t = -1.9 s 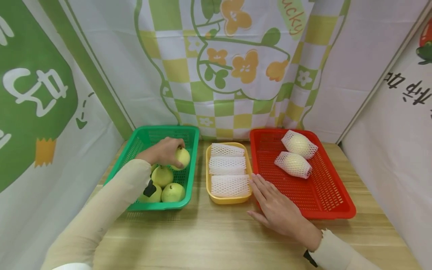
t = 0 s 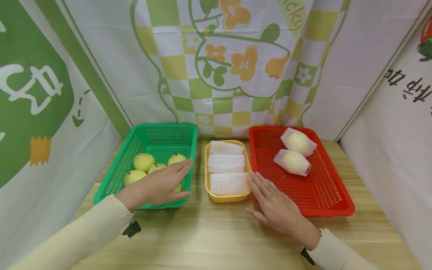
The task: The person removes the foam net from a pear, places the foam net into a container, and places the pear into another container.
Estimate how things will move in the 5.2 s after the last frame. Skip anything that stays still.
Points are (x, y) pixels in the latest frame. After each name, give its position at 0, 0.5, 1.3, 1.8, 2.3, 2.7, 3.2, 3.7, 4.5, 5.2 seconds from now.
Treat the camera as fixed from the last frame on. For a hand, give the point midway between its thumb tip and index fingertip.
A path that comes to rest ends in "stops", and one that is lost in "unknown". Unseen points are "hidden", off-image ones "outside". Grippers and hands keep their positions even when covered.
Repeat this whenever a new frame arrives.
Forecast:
yellow-green pear: (294, 162) (294, 162) (294, 162) (294, 162) (292, 162) (292, 160) (290, 157) (290, 162) (282, 153) (247, 179)
white foam net: (292, 163) (292, 163) (292, 163) (292, 163) (290, 163) (289, 161) (286, 157) (286, 164) (277, 153) (243, 181)
left hand: (187, 177) (190, 187) unknown

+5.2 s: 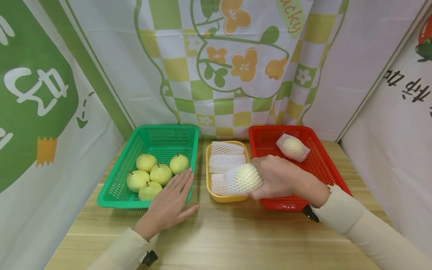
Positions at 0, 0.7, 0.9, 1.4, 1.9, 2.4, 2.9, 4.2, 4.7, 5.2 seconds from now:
yellow-green pear: (248, 178) (228, 220) (228, 221) (230, 221) (229, 219) (229, 218) (228, 220) (215, 224) (212, 226) (208, 224)
white foam net: (243, 179) (223, 222) (223, 223) (225, 222) (226, 220) (229, 219) (230, 220) (225, 223) (223, 226) (231, 223)
right hand: (246, 183) (226, 221) (225, 223) (225, 221) (227, 217) (226, 216) (223, 217) (233, 225) (218, 224) (233, 224)

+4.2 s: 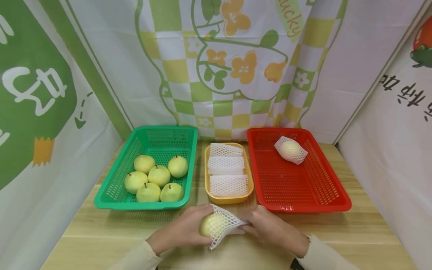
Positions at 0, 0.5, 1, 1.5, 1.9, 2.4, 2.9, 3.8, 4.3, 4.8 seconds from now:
white foam net: (223, 225) (221, 227) (231, 224) (239, 186) (227, 152) (220, 167) (222, 172) (227, 173) stops
right hand: (232, 226) (217, 226) (232, 226) (240, 185) (227, 152) (222, 167) (221, 181) (222, 169) (238, 172) (240, 190)

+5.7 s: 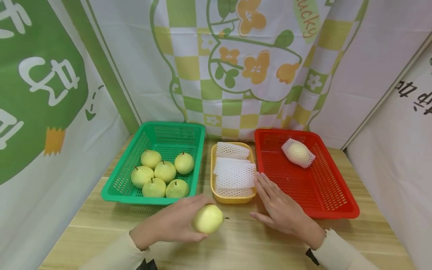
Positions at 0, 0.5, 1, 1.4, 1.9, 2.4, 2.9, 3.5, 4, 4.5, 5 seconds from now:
yellow-green pear: (209, 219) (187, 170) (173, 142) (171, 144) (172, 151) stops
left hand: (206, 218) (187, 169) (172, 142) (169, 142) (170, 146) (168, 149) (166, 143) (181, 161) (197, 189) (196, 195) (196, 195)

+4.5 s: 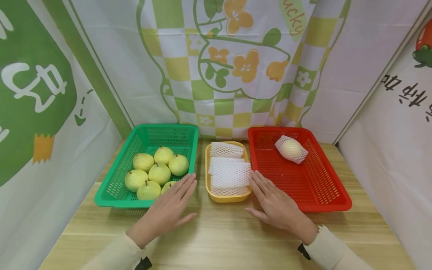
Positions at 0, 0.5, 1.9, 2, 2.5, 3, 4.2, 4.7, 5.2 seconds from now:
yellow-green pear: (292, 149) (292, 149) (290, 148) (288, 147) (288, 147) (282, 139) (238, 194) (226, 223) (225, 227)
white foam net: (292, 149) (292, 149) (287, 148) (285, 146) (285, 147) (277, 139) (232, 195) (220, 224) (221, 228)
right hand: (241, 192) (244, 190) (279, 149) (280, 149) (280, 149) (275, 141) (230, 192) (220, 222) (218, 224)

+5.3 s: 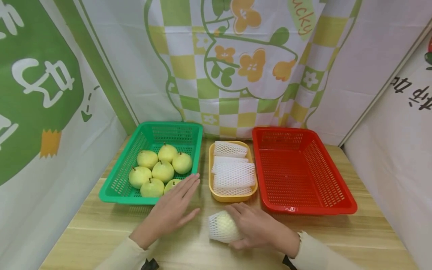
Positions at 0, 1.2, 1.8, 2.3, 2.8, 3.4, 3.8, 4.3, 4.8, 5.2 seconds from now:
yellow-green pear: (227, 227) (231, 222) (229, 222) (220, 222) (220, 223) (211, 225) (209, 224) (205, 222) stops
white foam net: (223, 227) (230, 222) (230, 222) (225, 223) (225, 223) (224, 225) (224, 224) (237, 223) (239, 188) (231, 150)
left hand: (194, 194) (213, 216) (220, 218) (212, 219) (214, 220) (208, 220) (207, 221) (201, 219) stops
right hand: (222, 222) (229, 219) (225, 218) (225, 222) (219, 220) (225, 223) (223, 225) (237, 219) (241, 185) (233, 150)

